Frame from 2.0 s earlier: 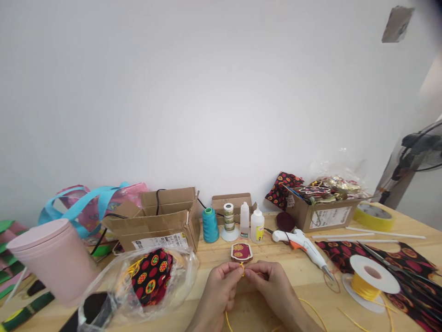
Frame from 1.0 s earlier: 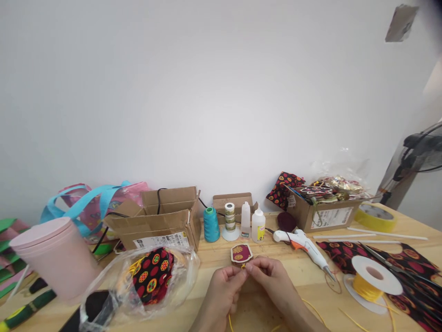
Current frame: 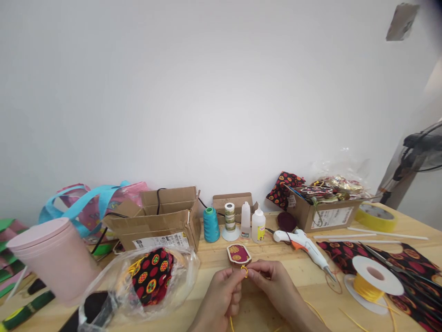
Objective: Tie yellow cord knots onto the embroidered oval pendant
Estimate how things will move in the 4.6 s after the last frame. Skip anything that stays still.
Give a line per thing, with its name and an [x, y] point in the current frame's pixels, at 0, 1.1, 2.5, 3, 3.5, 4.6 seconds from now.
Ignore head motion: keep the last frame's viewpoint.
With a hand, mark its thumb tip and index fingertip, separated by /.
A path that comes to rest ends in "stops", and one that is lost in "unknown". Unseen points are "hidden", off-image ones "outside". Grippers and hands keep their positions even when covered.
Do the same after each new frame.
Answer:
left hand: [247, 267]/[238, 279] [250, 268]/[246, 275] [245, 267]/[237, 274] [246, 266]/[241, 272] [246, 264]/[244, 273] [247, 267]/[242, 277]
right hand: [246, 269]/[242, 274] [251, 264]/[251, 274] [265, 270]/[268, 274] [246, 269]/[241, 271] [251, 262]/[245, 263] [254, 263]/[255, 272]

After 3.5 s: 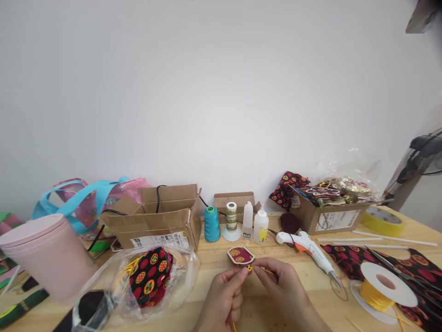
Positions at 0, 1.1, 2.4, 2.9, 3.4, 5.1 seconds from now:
embroidered maroon oval pendant: [241, 255] [245, 261] [245, 258] [244, 263] [243, 268] [244, 272]
yellow cord: [249, 269] [253, 273] [251, 272] [252, 276] hidden [249, 285]
left hand: [248, 267]/[246, 276] [250, 270]/[244, 281] [251, 267]/[248, 276] [251, 275]/[262, 273] [247, 284]/[256, 283] [239, 277]/[244, 277]
right hand: [254, 266]/[247, 266] [257, 267]/[258, 275] [254, 267]/[254, 273] [251, 275]/[251, 283] [250, 286]/[248, 293] unknown

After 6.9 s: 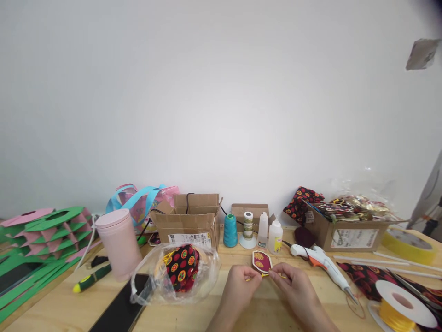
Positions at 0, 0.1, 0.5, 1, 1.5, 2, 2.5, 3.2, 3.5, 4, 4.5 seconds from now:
left hand: [261, 273]/[263, 278] [261, 273]/[263, 278] [258, 275]/[261, 281] [262, 277]/[266, 282] [270, 274]/[273, 286] [265, 268]/[263, 281] [265, 269]/[267, 280] [269, 275]/[272, 292] [270, 275]/[274, 278] [267, 274]/[270, 276] [266, 271]/[260, 258]
right hand: [269, 269]/[269, 277] [270, 268]/[271, 276] [273, 267]/[274, 286] [267, 278]/[262, 278] [270, 285]/[265, 288] [266, 274]/[265, 280] [264, 276]/[260, 286] [267, 272]/[267, 278] [265, 272]/[266, 277] [268, 273]/[268, 279] [268, 271]/[270, 277]

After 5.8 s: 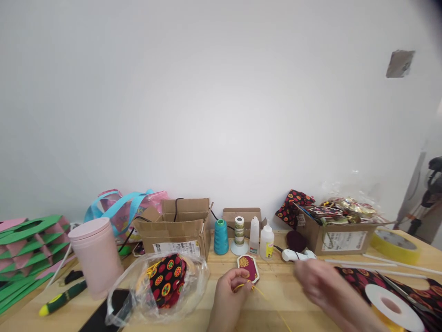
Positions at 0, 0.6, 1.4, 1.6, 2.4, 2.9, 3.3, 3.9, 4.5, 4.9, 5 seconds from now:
embroidered maroon oval pendant: [248, 268] [248, 270] [250, 270] [251, 270] [251, 267] [252, 268] [252, 269] [251, 268] [256, 273] [255, 269] [254, 268]
left hand: [254, 283]/[249, 275] [253, 285]/[253, 280] [257, 288]/[261, 294] [255, 289]/[259, 294] [255, 281]/[257, 290] [256, 283]/[257, 291] [257, 283]/[259, 292] [254, 285]/[257, 294] [261, 294]/[257, 319] [259, 287]/[267, 300] [260, 284]/[270, 291]
right hand: [289, 267]/[287, 286] [253, 289]/[263, 313] [266, 270]/[264, 281] [268, 270]/[265, 280] [256, 284]/[253, 284] [263, 276]/[255, 279] [265, 273]/[258, 278] [260, 278]/[254, 286] [262, 275]/[262, 293] [261, 277]/[256, 285] [258, 283]/[253, 290]

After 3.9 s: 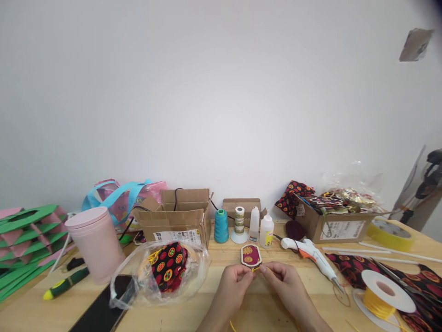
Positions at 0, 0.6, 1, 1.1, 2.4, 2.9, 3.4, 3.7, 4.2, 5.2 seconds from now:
left hand: [254, 271]/[257, 279] [261, 279]/[256, 301] [259, 273]/[266, 285] [260, 270]/[269, 276] [249, 262]/[250, 277] [257, 274]/[262, 287] [257, 270]/[261, 286] [255, 268]/[260, 273] [253, 277]/[262, 283] [257, 268]/[260, 285]
right hand: [260, 265]/[253, 271] [261, 262]/[262, 279] [260, 263]/[256, 271] [258, 269]/[252, 276] [253, 279]/[254, 295] [262, 264]/[260, 274] [261, 265]/[259, 276] [267, 258]/[263, 270] [256, 276]/[250, 277] [260, 268]/[251, 269]

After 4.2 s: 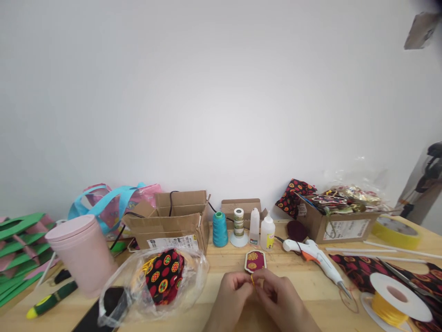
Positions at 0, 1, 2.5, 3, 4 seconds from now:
embroidered maroon oval pendant: [256, 261] [256, 261] [259, 252] [259, 251] [256, 263]
left hand: [255, 286]/[264, 292] [258, 276]/[262, 294] [257, 273]/[257, 273] [255, 271]/[257, 279] [255, 273]/[251, 260]
right hand: [258, 284]/[250, 285] [261, 275]/[252, 276] [265, 264]/[270, 284] [266, 264]/[278, 284] [264, 270]/[275, 291]

